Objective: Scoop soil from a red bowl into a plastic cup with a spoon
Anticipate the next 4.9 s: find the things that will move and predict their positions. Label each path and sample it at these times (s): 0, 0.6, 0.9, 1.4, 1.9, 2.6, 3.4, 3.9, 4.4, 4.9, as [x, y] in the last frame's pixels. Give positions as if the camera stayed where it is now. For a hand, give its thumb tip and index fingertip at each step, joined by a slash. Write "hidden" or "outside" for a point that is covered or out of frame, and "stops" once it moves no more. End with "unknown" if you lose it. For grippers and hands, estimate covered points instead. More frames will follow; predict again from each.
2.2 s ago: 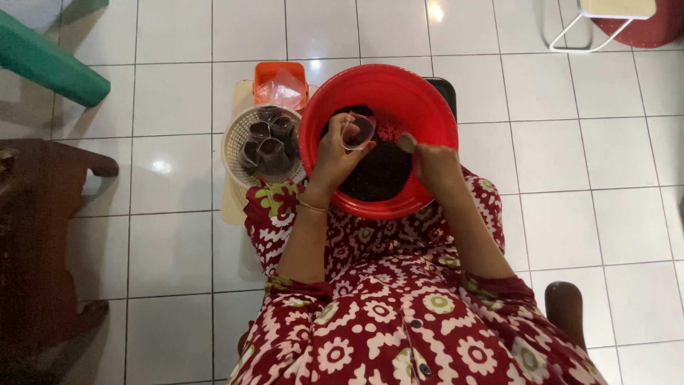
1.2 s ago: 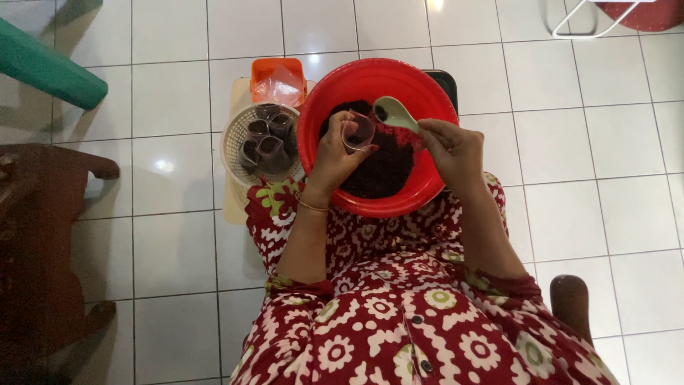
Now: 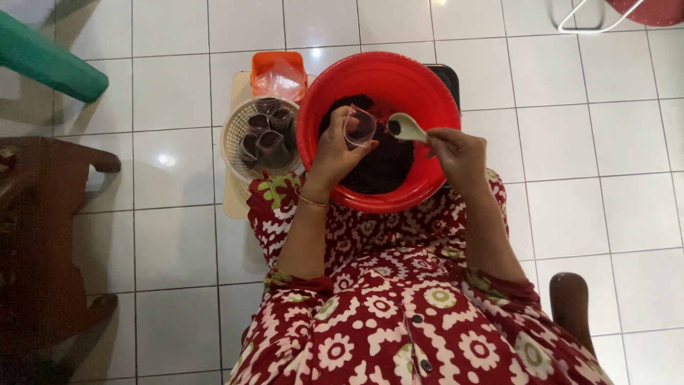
pale plastic spoon: [409, 129] [415, 126] [382, 154] [360, 150] [366, 178] [347, 128] [373, 128] [365, 135] [375, 122] [368, 115]
small clear plastic cup-like pouch: [359, 126] [354, 125] [332, 126] [319, 127] [320, 128] [315, 127] [321, 129] [323, 128] stops
left hand: [376, 143]/[350, 112] [376, 138]/[348, 111] [355, 133]/[328, 111] [343, 133]/[315, 114] [344, 135]/[313, 115] [338, 134]/[309, 116] [341, 141]/[313, 118] [343, 141]/[315, 117] stops
right hand: [430, 140]/[424, 133] [425, 143]/[423, 137] [402, 165]/[397, 163] [386, 158]/[375, 155] [390, 179]/[381, 182] [368, 140]/[357, 138] [390, 142]/[383, 138] [382, 145]/[377, 142] [400, 130]/[395, 123] [384, 128]/[380, 126]

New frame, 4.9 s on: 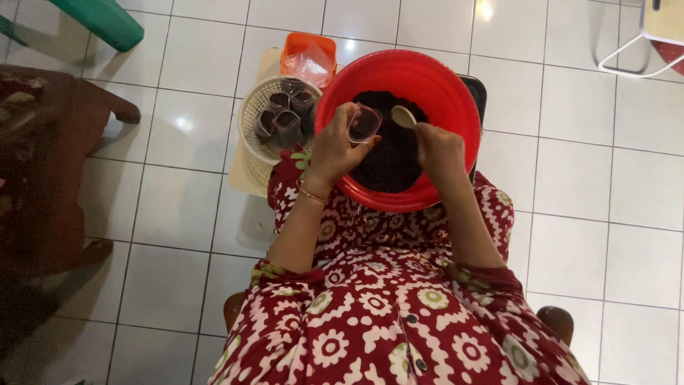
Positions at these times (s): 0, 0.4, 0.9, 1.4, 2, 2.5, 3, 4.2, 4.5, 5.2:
pale plastic spoon: [405, 118] [401, 134] [408, 116] [396, 140] [414, 113] [405, 157] [390, 155] [409, 140] [414, 146] [400, 154]
small clear plastic cup-like pouch: [363, 123] [364, 124] [363, 123] [363, 122] [365, 122] [367, 122] [368, 122] [366, 118] [373, 121] [391, 138]
left hand: [380, 142]/[359, 109] [380, 141]/[358, 108] [380, 143]/[359, 108] [379, 140]/[359, 107] [382, 142]/[360, 107] [382, 141]/[362, 107] [381, 143]/[364, 107] [381, 136]/[359, 104] [388, 140]/[369, 108] [302, 135]/[295, 116]
right hand: [418, 134]/[414, 131] [417, 147]/[413, 139] [424, 137]/[421, 129] [412, 151]/[407, 142] [429, 133]/[423, 129] [403, 162]/[408, 151] [408, 170]/[400, 165] [419, 158]/[417, 149] [424, 155]/[420, 149] [414, 145]/[413, 146]

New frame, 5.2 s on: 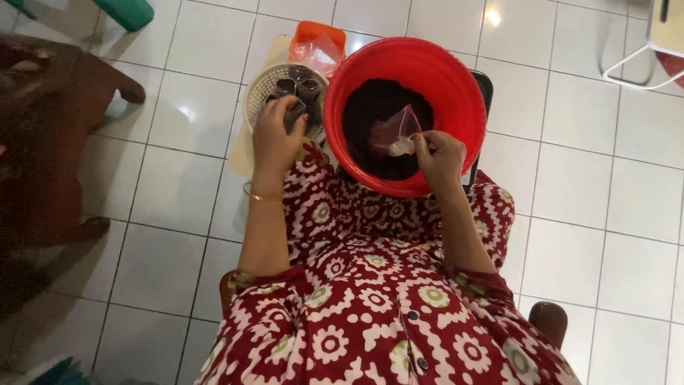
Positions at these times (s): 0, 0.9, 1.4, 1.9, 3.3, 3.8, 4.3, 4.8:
pale plastic spoon: [402, 147] [401, 144] [401, 140] [423, 130] [414, 164] [425, 159] [442, 110] [410, 159]
small clear plastic cup-like pouch: [394, 129] [395, 128] [394, 130] [378, 110] [394, 112] [392, 115] [381, 114] [384, 119]
left hand: [304, 122]/[298, 102] [290, 125]/[282, 116] [404, 158]/[393, 116] [392, 129]/[373, 99] [400, 135]/[395, 104] [392, 136]/[384, 131] [380, 136]/[377, 134] [383, 136]/[378, 133]
right hand: [417, 138]/[416, 139] [414, 134]/[415, 136] [407, 136]/[407, 140] [437, 143]/[434, 137] [427, 166]/[422, 164] [455, 162]/[449, 154] [455, 136]/[448, 129] [422, 165]/[418, 160]

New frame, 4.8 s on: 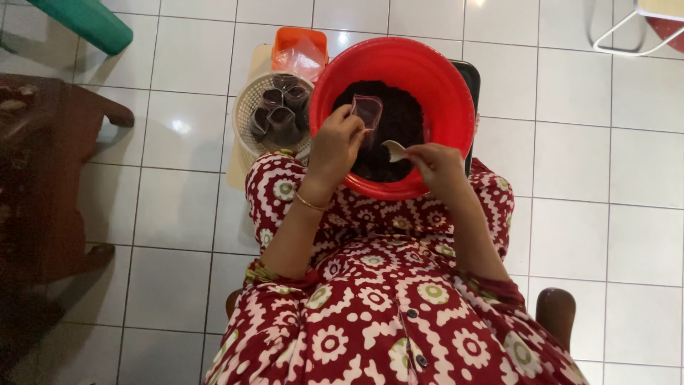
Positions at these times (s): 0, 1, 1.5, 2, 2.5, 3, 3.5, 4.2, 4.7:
pale plastic spoon: [398, 152] [398, 129] [415, 131] [399, 114] [382, 113] [394, 117] [406, 117] [421, 101] [411, 138]
small clear plastic cup-like pouch: [367, 114] [364, 117] [364, 117] [367, 120] [372, 120] [380, 119] [374, 112] stops
left hand: [368, 132]/[363, 129] [361, 123]/[361, 122] [357, 130]/[364, 95] [360, 132]/[358, 100] [366, 124]/[351, 89] [392, 139]/[380, 113] [381, 125]/[369, 104] [389, 133]/[367, 102] [381, 117]/[372, 96]
right hand: [410, 157]/[406, 152] [409, 143]/[403, 138] [440, 137]/[434, 131] [410, 131]/[395, 120] [396, 120]/[390, 122] [408, 122]/[403, 118] [417, 130]/[412, 123] [443, 118]/[442, 108] [422, 149]/[418, 145]

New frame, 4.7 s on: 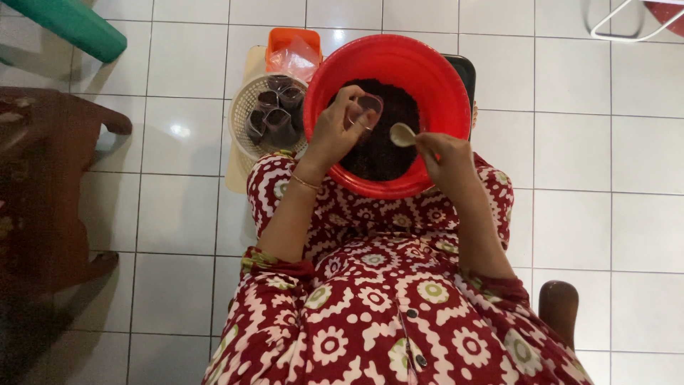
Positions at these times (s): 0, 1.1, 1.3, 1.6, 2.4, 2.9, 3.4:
pale plastic spoon: [405, 136] [407, 95] [419, 111] [387, 140] [400, 102] [377, 118] [408, 111]
left hand: [374, 116]/[364, 95] [363, 111]/[372, 93] [363, 108]/[367, 88] [355, 95]/[360, 90] [359, 111]/[368, 93] [359, 113]/[367, 98] [356, 102]/[362, 83]
right hand: [417, 147]/[413, 142] [427, 120]/[419, 115] [431, 127]/[428, 125] [397, 149]/[394, 145] [422, 123]/[411, 119] [401, 124]/[384, 117] [420, 116]/[414, 115]

